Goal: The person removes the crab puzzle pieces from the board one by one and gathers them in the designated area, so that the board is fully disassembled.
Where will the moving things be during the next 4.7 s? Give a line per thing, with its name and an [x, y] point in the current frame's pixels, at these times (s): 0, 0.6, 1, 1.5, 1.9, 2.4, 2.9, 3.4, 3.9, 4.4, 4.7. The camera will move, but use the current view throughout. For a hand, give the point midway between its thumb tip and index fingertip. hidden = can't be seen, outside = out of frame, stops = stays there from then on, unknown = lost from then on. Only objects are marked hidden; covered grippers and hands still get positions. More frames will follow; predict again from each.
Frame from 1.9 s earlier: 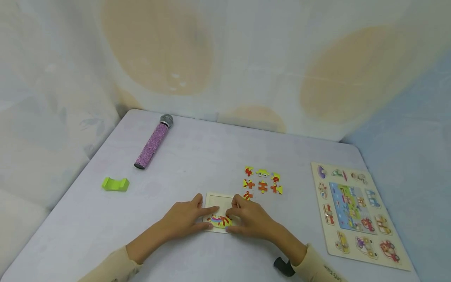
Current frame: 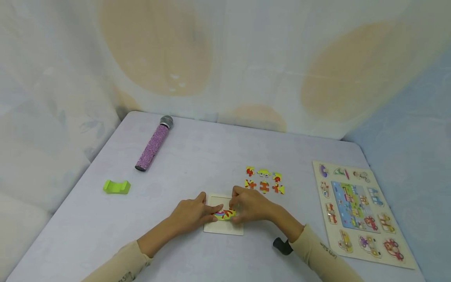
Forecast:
yellow puzzle piece with red crab legs: [230, 214] [246, 210] [266, 202] stops
right hand: [232, 215] [248, 211] [267, 203] [267, 200] [266, 201] [266, 200] [266, 200] [256, 204] [228, 214] [223, 217] [222, 215]

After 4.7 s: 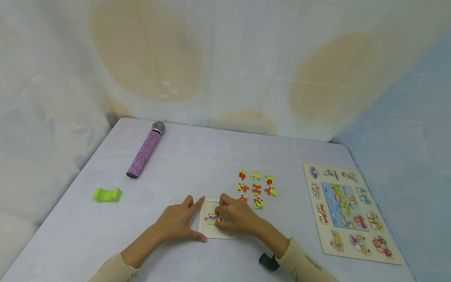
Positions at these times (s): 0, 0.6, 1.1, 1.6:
rainbow-striped crab puzzle piece: [214, 219] [217, 220] [244, 211] [270, 205]
right hand: [216, 219] [222, 220] [248, 212] [272, 207]

